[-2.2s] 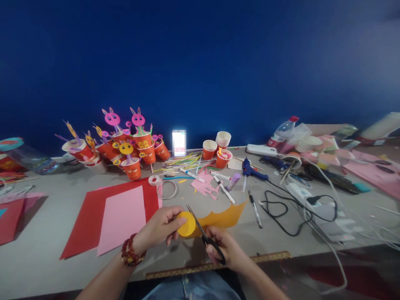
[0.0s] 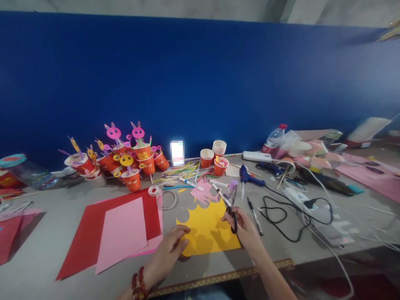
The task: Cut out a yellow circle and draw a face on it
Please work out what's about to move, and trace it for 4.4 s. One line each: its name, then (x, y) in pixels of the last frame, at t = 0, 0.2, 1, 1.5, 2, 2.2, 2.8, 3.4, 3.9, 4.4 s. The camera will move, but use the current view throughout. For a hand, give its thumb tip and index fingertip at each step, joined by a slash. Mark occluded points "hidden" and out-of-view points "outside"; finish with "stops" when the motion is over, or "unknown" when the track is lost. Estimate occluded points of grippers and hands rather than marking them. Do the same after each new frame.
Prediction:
yellow paper circle: hidden hidden hidden hidden (167, 214) (164, 215) (187, 223) (187, 221) (182, 215) (181, 216)
yellow paper sheet: (206, 229) (204, 229) (146, 233) (139, 239) (133, 230) stops
black-handled scissors: (229, 210) (224, 218) (218, 231) (229, 224) (231, 221) (231, 221) (231, 221) (231, 221) (231, 221) (237, 224)
left hand: (188, 238)/(192, 239) (186, 237)/(191, 235) (120, 218)/(119, 216) (135, 214)/(135, 213) (168, 209)/(168, 210) (166, 209)/(165, 209) (190, 223)/(190, 214) (192, 218)/(189, 221) (187, 211)/(185, 215) (185, 212)/(184, 215)
right hand: (224, 214)/(228, 217) (217, 224)/(224, 224) (211, 238)/(220, 242) (237, 231)/(238, 228) (190, 276)/(175, 249) (185, 234)/(182, 205) (196, 220)/(192, 213) (197, 223)/(195, 214) (236, 230)/(236, 223) (242, 231)/(246, 237)

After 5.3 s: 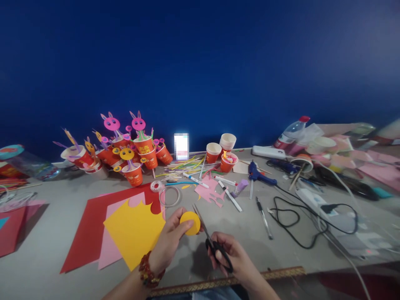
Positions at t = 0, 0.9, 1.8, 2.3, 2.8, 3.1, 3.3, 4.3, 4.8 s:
black-handled scissors: (209, 239) (210, 241) (234, 225) (232, 227) (230, 224) (228, 219) (237, 225) stops
white marker with blue tip: (196, 180) (196, 180) (196, 180) (196, 180) (196, 180) (196, 180) (196, 180) (200, 205) (213, 225)
left hand: (194, 220)/(194, 220) (195, 221)/(194, 222) (193, 220)/(192, 215) (189, 223)/(189, 208) (191, 224)/(191, 217) (190, 224)/(188, 218) (190, 224)/(188, 217) (184, 211)/(185, 212) unknown
right hand: (215, 253)/(211, 253) (210, 251)/(215, 254) (239, 232)/(243, 235) (240, 231)/(239, 231) (234, 229)/(229, 225) (234, 223)/(228, 222) (226, 211)/(223, 210) (203, 205)/(205, 207) (196, 217)/(200, 231)

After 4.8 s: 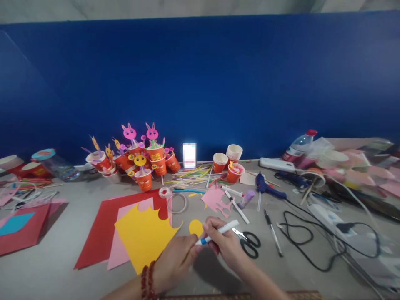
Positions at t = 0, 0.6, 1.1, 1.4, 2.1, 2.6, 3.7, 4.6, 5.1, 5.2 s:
white marker with blue tip: (219, 232) (222, 220) (222, 223) (221, 222) (211, 220) (213, 221) (209, 222) stops
right hand: (203, 222)/(207, 237) (206, 216)/(210, 222) (208, 217)/(212, 221) (210, 219)/(212, 220) (200, 220)/(202, 224) (201, 220)/(203, 222) (201, 224)/(202, 227) stops

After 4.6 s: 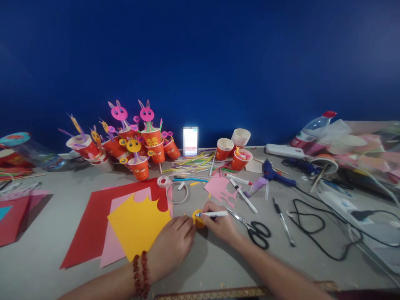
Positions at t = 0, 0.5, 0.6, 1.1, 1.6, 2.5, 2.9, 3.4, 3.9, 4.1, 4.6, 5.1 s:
white marker with blue tip: (212, 214) (212, 215) (212, 215) (213, 214) (214, 213) (213, 213) (212, 214) (221, 210) stops
right hand: (204, 215)/(205, 219) (204, 216)/(205, 220) (204, 216)/(205, 220) (205, 217)/(206, 220) (206, 215)/(207, 219) (204, 214)/(205, 218) (204, 215)/(205, 219) (212, 211)/(214, 216) stops

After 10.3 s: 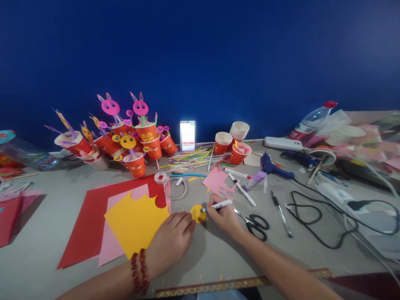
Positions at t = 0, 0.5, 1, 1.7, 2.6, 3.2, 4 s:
right hand: (209, 207)/(211, 212) (209, 207)/(212, 211) (209, 207)/(212, 212) (209, 207)/(212, 212) (209, 206)/(211, 211) (202, 210)/(204, 215) (203, 211)/(204, 216)

